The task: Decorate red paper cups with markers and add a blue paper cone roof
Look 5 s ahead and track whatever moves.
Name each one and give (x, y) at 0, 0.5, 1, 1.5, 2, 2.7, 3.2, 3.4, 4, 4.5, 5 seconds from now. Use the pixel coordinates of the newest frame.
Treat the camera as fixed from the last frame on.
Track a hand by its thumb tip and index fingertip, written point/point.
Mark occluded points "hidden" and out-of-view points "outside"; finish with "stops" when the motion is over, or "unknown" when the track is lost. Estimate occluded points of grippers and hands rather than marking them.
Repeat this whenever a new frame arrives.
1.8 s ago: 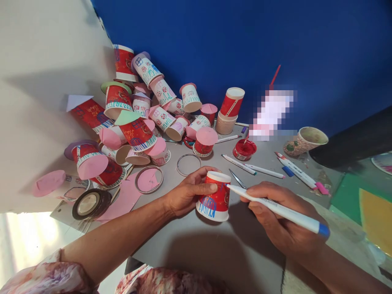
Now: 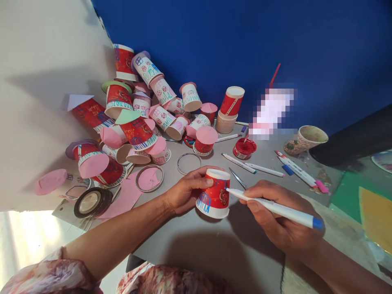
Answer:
white marker with blue end: (275, 207) (274, 217) (274, 218) (281, 216) (275, 219) (285, 215) (281, 213) (278, 215) (274, 215) (260, 212) (261, 195)
left hand: (216, 183)/(223, 172) (217, 185)/(222, 172) (218, 187)/(224, 173) (219, 187)/(225, 175) (221, 190)/(226, 175) (219, 188)/(227, 176) (221, 189)/(226, 175) (221, 189)/(225, 175) (220, 188)/(225, 175) (215, 179)/(215, 171) (205, 168)/(215, 165)
right hand: (248, 198)/(244, 197) (248, 206)/(241, 206) (248, 205)/(241, 207) (250, 203)/(245, 204) (246, 204)/(241, 207) (253, 200)/(251, 203) (250, 200)/(246, 199) (249, 201)/(245, 204) (249, 202)/(244, 207) (237, 209)/(235, 199) (248, 187)/(244, 183)

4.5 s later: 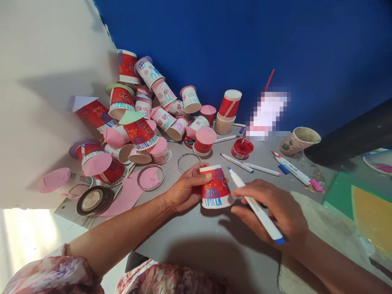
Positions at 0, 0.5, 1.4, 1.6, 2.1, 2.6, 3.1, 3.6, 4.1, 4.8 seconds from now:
red paper cup: (214, 187) (220, 188) (239, 193) (247, 197) (242, 216) (220, 185) (220, 189) stops
white marker with blue end: (256, 206) (257, 191) (262, 179) (258, 178) (252, 187) (279, 210) (268, 208) (267, 210) (264, 216) (269, 208)
left hand: (214, 176)/(214, 169) (205, 166)/(214, 164) (212, 183)/(223, 168) (221, 215)/(228, 166) (223, 244)/(251, 185) (224, 209)/(225, 165) (220, 211)/(229, 169) (222, 212)/(229, 170) stops
right hand: (235, 204)/(233, 194) (245, 184)/(241, 180) (247, 181)/(247, 171) (248, 181)/(247, 170) (237, 188)/(236, 182) (244, 197)/(247, 201) (239, 202)/(237, 203) (238, 203)/(237, 204) (235, 207)/(236, 213) (241, 198)/(239, 204)

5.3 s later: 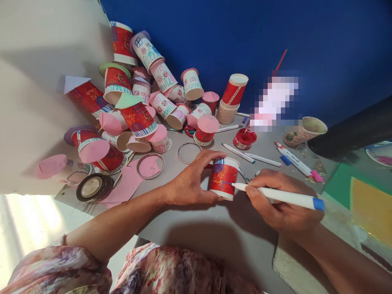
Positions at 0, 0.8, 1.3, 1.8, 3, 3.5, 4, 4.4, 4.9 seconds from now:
white marker with blue end: (278, 195) (279, 201) (277, 204) (268, 207) (274, 203) (275, 202) (278, 195) (275, 196) (271, 200)
right hand: (249, 183)/(249, 192) (248, 188)/(248, 198) (245, 192)/(247, 203) (235, 197)/(239, 207) (242, 191)/(242, 199) (243, 189)/(245, 199) (248, 184)/(250, 191) (245, 185)/(247, 193) (244, 189)/(245, 199)

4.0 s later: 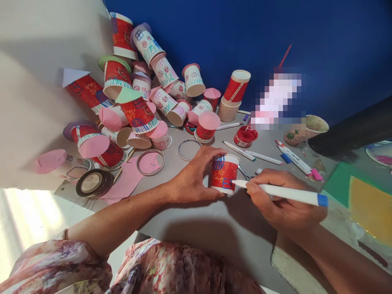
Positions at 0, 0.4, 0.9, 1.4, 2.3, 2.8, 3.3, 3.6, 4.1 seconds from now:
red paper cup: (224, 173) (225, 175) (223, 173) (225, 174) (222, 160) (214, 153) (217, 158) (219, 158) (213, 149)
white marker with blue end: (279, 192) (275, 192) (272, 196) (285, 160) (261, 189) (304, 165) (287, 148) (284, 151) (242, 178)
left hand: (224, 195)/(231, 155) (226, 196)/(233, 156) (223, 194)/(231, 154) (222, 197)/(232, 152) (228, 177)/(211, 143) (216, 172)/(210, 133) (210, 175)/(215, 140) (219, 178)/(216, 140) (215, 160)/(204, 130)
right hand: (249, 181)/(250, 188) (246, 181)/(247, 189) (244, 185)/(246, 195) (255, 159)/(254, 152) (234, 181)/(234, 177) (263, 165)/(252, 163) (259, 153)/(256, 164) (257, 155)/(251, 159) (232, 177)/(220, 170)

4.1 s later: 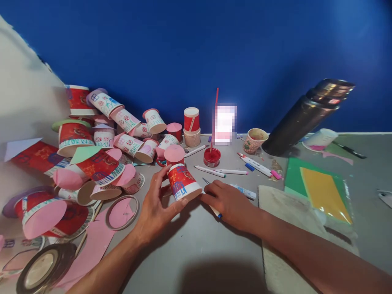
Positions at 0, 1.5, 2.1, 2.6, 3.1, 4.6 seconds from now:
red paper cup: (183, 184) (187, 191) (190, 193) (191, 195) (192, 198) (194, 193)
white marker with blue end: (213, 207) (207, 221) stops
white marker with green end: (209, 171) (224, 171) (219, 192) (221, 212) (221, 211) (231, 195)
left hand: (185, 195)/(171, 167) (190, 209)/(182, 173) (195, 213)/(186, 178) (193, 217)/(188, 180) (198, 220)/(191, 181) (195, 217)/(185, 181)
right hand: (212, 203)/(199, 199) (235, 160)/(235, 160) (220, 189)/(219, 190) (210, 211)/(208, 214) (210, 211)/(207, 213) (220, 190)/(223, 203)

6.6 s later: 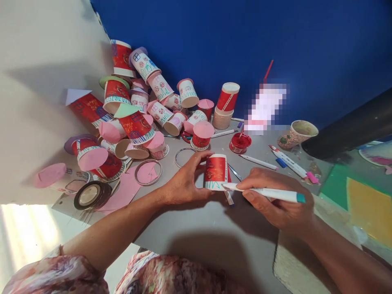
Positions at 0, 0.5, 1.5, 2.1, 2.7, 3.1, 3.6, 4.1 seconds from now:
white marker with green end: (264, 192) (268, 186) (275, 173) (273, 172) (270, 179) (262, 186) (245, 162) (239, 167)
right hand: (244, 189)/(236, 190) (247, 182)/(242, 188) (259, 169)/(250, 177) (262, 163)/(253, 176) (254, 175)/(245, 183) (244, 183)/(238, 190) (231, 200)/(235, 151) (224, 199)/(227, 157)

